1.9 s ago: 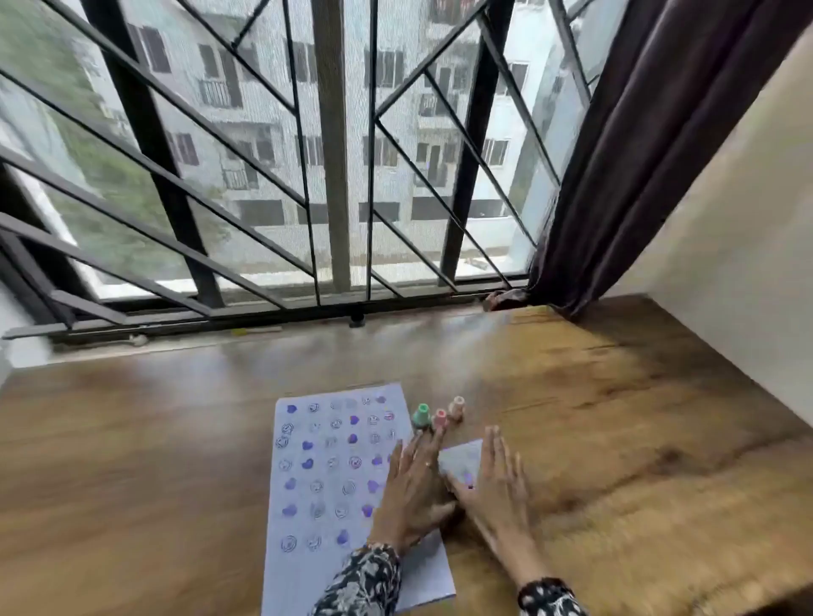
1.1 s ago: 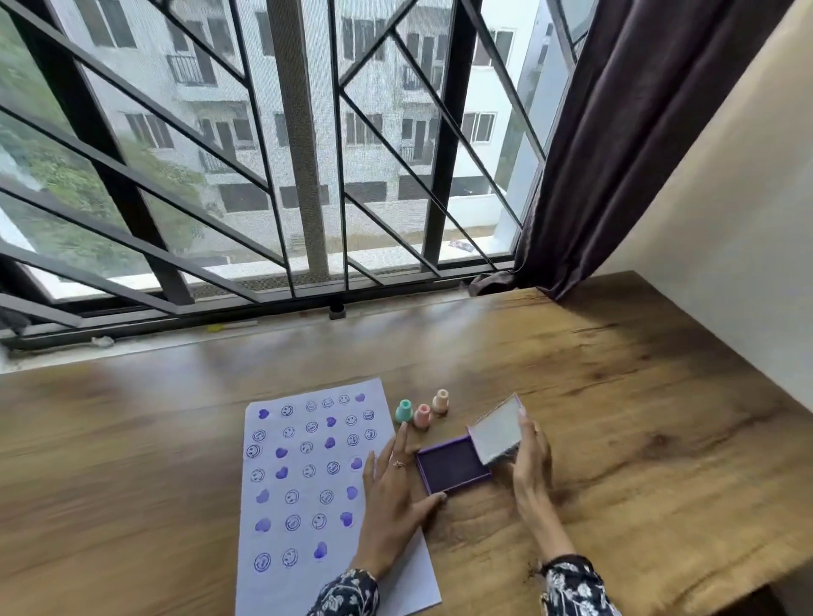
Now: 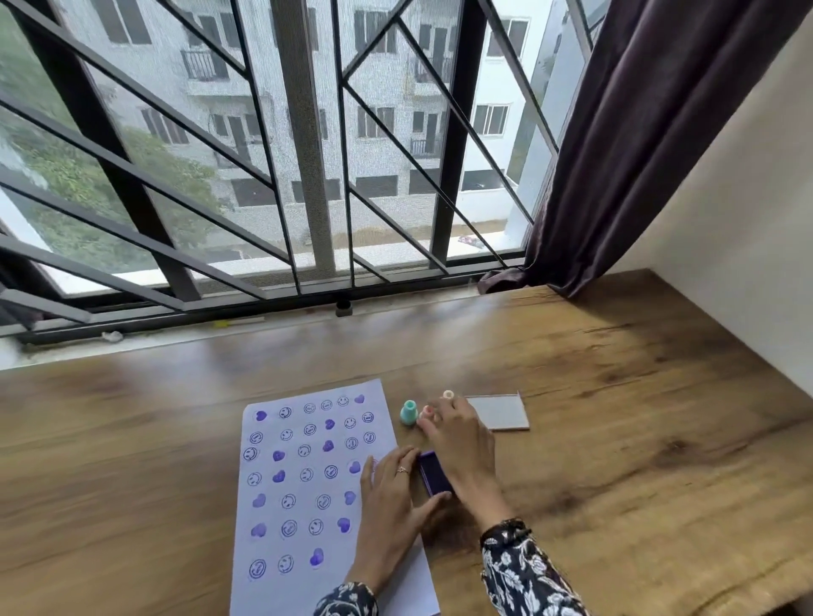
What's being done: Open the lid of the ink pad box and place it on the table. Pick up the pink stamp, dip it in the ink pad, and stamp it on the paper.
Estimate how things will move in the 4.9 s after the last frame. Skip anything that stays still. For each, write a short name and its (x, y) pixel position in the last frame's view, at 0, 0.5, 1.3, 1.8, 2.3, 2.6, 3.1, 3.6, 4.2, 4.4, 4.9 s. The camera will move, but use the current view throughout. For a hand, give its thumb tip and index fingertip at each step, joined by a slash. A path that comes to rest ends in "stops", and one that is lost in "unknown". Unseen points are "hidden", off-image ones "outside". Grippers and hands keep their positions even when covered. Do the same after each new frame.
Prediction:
pink stamp: (427, 413) (434, 438) (456, 451) (467, 457) (467, 462) (460, 466) (460, 428) (453, 466) (414, 497) (375, 526) (334, 525)
pink stamp cap with yellow smiley: hidden (422, 438) (421, 458) (411, 438) stops
left hand: (447, 488)/(419, 443) (433, 458)/(417, 426) (427, 473)/(421, 449) (416, 445)/(410, 423) (415, 445)/(401, 425) (447, 498)/(414, 447) (442, 495)/(416, 445) (441, 496)/(415, 448) (325, 575)/(321, 484) (319, 591)/(301, 496) (327, 592)/(303, 500)
right hand: (424, 407)/(430, 402) (437, 431)/(427, 429) (465, 436)/(449, 459) (475, 459)/(464, 462) (479, 474)/(470, 462) (461, 463)/(466, 459) (460, 426)/(458, 433) (453, 456)/(455, 460) (411, 496)/(413, 490) (373, 522)/(375, 508) (332, 526)/(332, 517)

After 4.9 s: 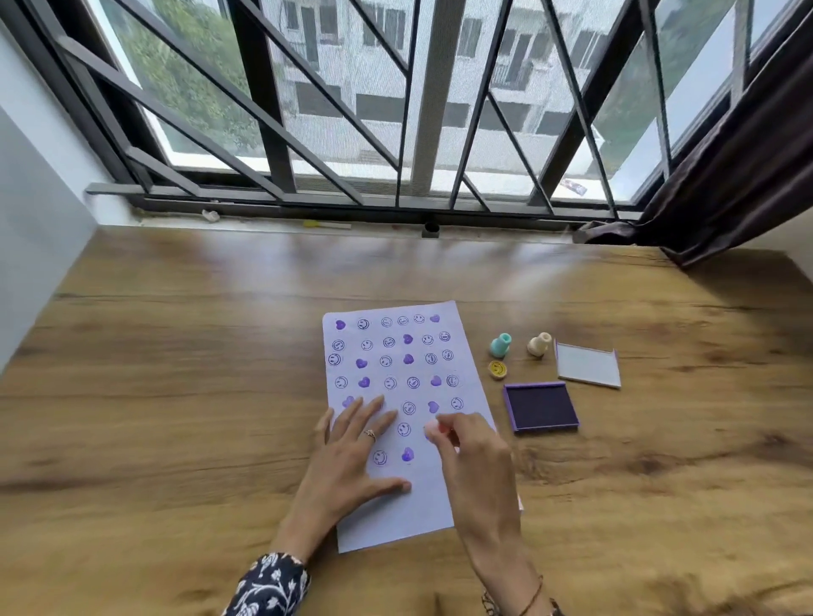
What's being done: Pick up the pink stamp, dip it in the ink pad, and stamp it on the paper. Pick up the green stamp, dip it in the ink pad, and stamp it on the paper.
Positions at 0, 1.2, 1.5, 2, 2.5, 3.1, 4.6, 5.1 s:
pink stamp: (437, 429) (537, 396) (558, 390) (552, 384) (544, 376) (550, 371) hidden (524, 360)
green stamp: (500, 344) (500, 344) (500, 344) (500, 344) (500, 344) (500, 344) (550, 350) (563, 392)
pink stamp cap with yellow smiley: (497, 370) (497, 370) (499, 369) (516, 364) (532, 373) (538, 368) hidden hidden
green stamp cap with yellow sticker: hidden hidden hidden hidden hidden hidden (540, 346) (508, 389)
left hand: (414, 484)/(395, 402) (482, 401)/(481, 372) (506, 370)/(502, 355) (524, 370)/(528, 368) (533, 373)/(539, 371) (547, 371)/(546, 365) (546, 362)/(547, 342) (514, 402)/(515, 381)
right hand: (433, 429)/(431, 422) (547, 403)/(541, 394) (571, 394)/(569, 389) (566, 387)/(557, 375) (546, 379)/(553, 362) (557, 370)/(556, 358) (562, 342)/(545, 344) (575, 390)/(564, 390)

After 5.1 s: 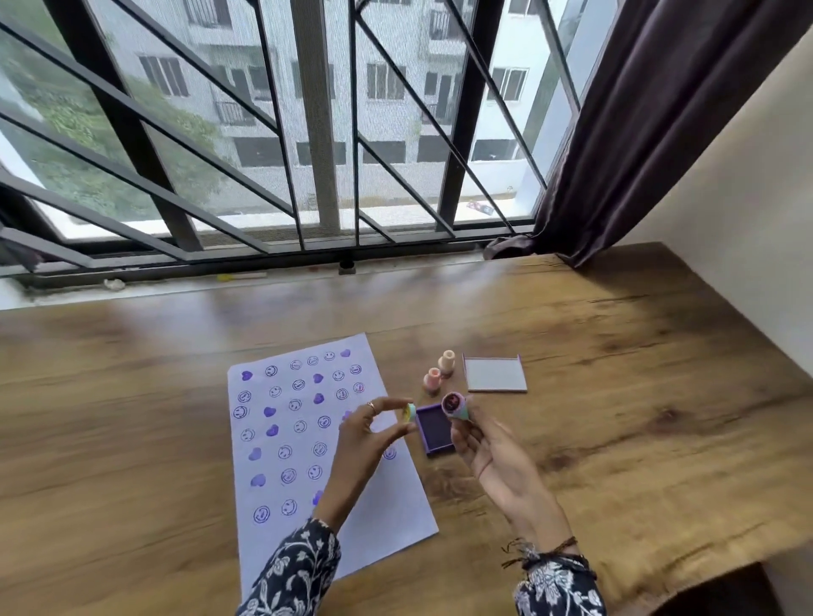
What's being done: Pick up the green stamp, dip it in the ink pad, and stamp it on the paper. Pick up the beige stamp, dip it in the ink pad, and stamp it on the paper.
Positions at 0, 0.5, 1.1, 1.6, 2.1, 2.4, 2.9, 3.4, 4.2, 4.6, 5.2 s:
green stamp: (456, 406) (452, 413) (449, 418) (428, 441) (368, 471) (372, 451) (381, 469) (390, 449) (421, 419) (412, 368) (405, 371)
green stamp cap with yellow sticker: (409, 413) (418, 434) (418, 434) (323, 441) (302, 467) (303, 468) (303, 469) (358, 446) (407, 419) hidden hidden
left hand: (417, 424)/(414, 404) (424, 443)/(421, 419) (424, 444)/(423, 422) (332, 454)/(330, 429) (308, 477)/(312, 451) (305, 477)/(309, 448) (305, 475)/(310, 448) (362, 461)/(363, 443) (415, 438)/(401, 427) (408, 393)/(389, 357) (409, 384)/(395, 349)
right hand: (467, 402)/(454, 404) (450, 404)/(455, 400) (443, 413)/(447, 408) (438, 442)/(428, 442) (360, 467)/(367, 454) (363, 459)/(369, 445) (374, 469)/(382, 460) (391, 459)/(395, 438) (422, 411)/(419, 417) (407, 366)/(406, 350) (448, 346)/(443, 337)

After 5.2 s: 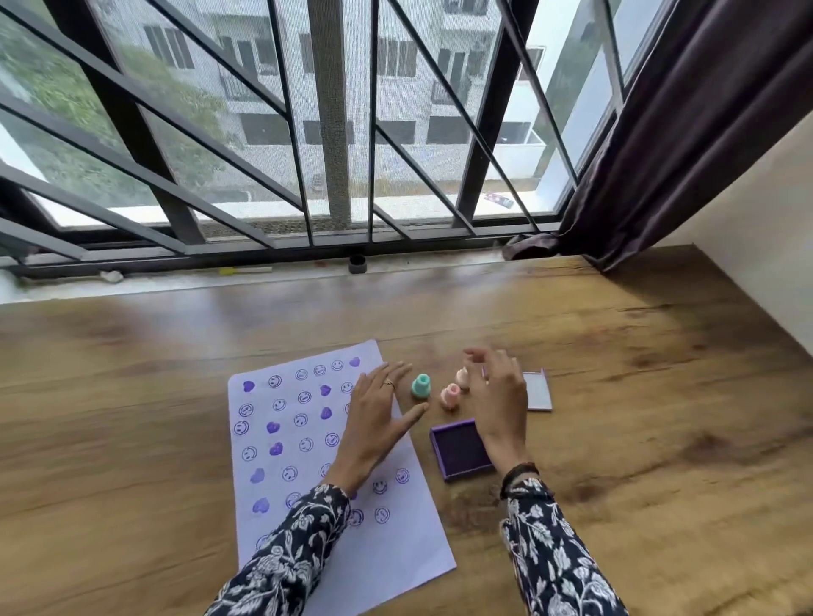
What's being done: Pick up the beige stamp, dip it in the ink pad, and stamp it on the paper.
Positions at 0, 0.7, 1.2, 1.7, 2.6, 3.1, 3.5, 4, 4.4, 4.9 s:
beige stamp: (464, 377) (463, 405) (454, 431) (473, 455) (496, 416) (498, 394) (465, 440) (455, 462) (416, 489) (405, 498)
beige stamp cap with orange sticker: hidden (454, 404) (445, 431) (436, 452) (439, 474) (437, 472) (437, 473) (357, 469) (336, 487) (338, 486)
left hand: (425, 401)/(410, 361) (475, 417)/(461, 387) (460, 441)/(453, 419) (447, 468)/(445, 444) (447, 486)/(450, 462) (447, 485)/(449, 460) (446, 488)/(446, 460) (369, 483)/(368, 456) (347, 497)/(346, 481) (348, 498)/(345, 479)
right hand: (469, 362)/(464, 350) (472, 400)/(457, 393) (465, 430)/(448, 434) (484, 440)/(474, 453) (508, 422)/(494, 419) (495, 384)/(500, 385) (462, 433)/(470, 431) (454, 460)/(460, 453) (413, 485)/(414, 481) (399, 495)/(405, 486)

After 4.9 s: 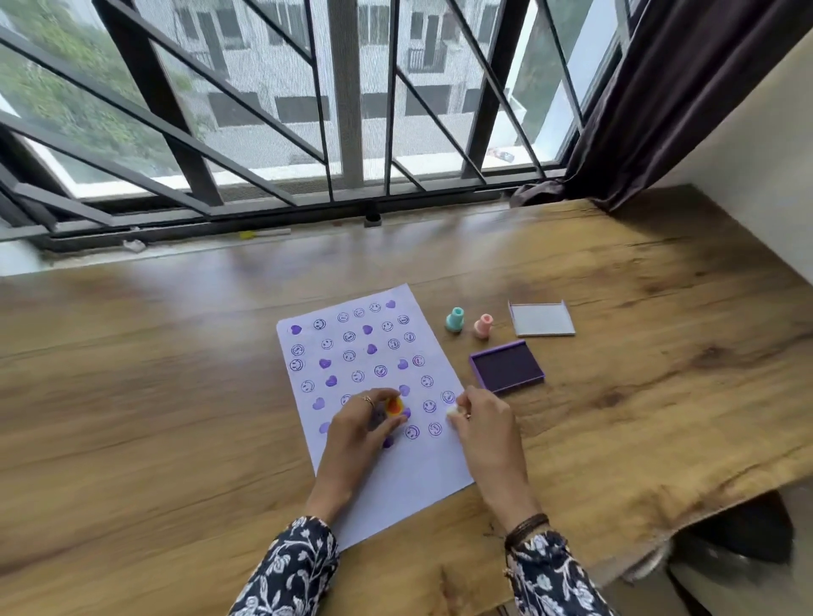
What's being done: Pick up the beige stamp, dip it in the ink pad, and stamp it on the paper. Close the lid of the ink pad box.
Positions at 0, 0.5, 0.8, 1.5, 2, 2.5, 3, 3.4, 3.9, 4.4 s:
white ink pad lid: (541, 319) (541, 319) (541, 319) (541, 319) (541, 319) (541, 319) (545, 316) (545, 316) (569, 337) (517, 364)
beige stamp: (455, 413) (493, 380) (473, 384) (494, 376) (494, 339) (476, 301) stops
beige stamp cap with orange sticker: (395, 405) (391, 396) (438, 390) (484, 377) (489, 337) hidden hidden hidden hidden hidden
left hand: (405, 415)/(402, 399) (401, 405)/(401, 385) (448, 401)/(448, 384) (486, 382)/(487, 380) (488, 363)/(477, 341) (456, 361)/(438, 329) (499, 397)/(467, 339) (491, 394)/(465, 339) (504, 390)/(473, 345) (499, 388)/(474, 347)
right hand: (451, 409)/(455, 402) (495, 381)/(496, 373) (476, 391)/(477, 375) (502, 390)/(505, 366) (503, 333)/(500, 330) (484, 292)/(474, 278) (538, 316)/(569, 305) (514, 335)/(578, 301) (562, 361)/(589, 306) (494, 387)/(508, 359)

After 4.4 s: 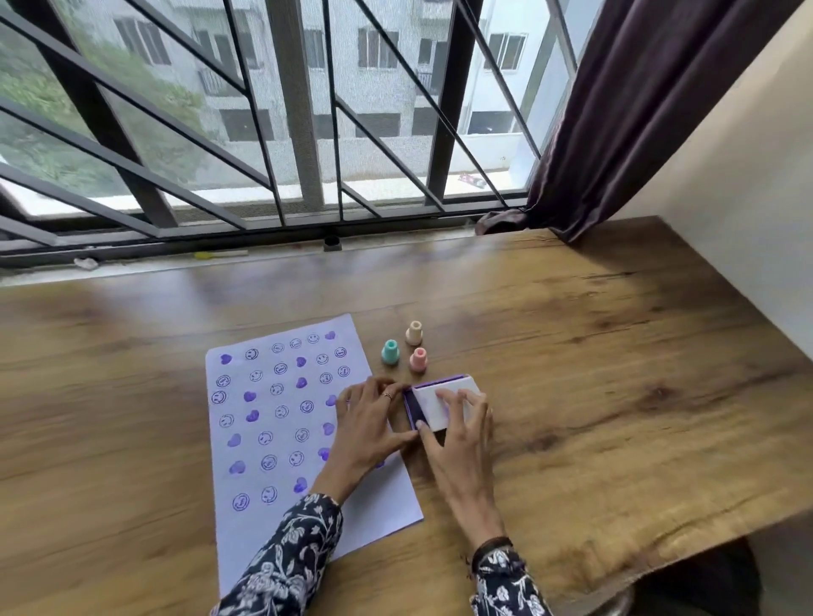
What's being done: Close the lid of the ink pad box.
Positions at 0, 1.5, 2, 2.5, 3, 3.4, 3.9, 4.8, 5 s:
right hand: (420, 426)/(438, 396) (406, 431)/(468, 387) (416, 432)/(469, 383) (412, 430)/(464, 384) (412, 420)/(463, 377) (408, 421)/(460, 376) (411, 424)/(467, 378) (427, 429)/(476, 384) (421, 429)/(477, 381)

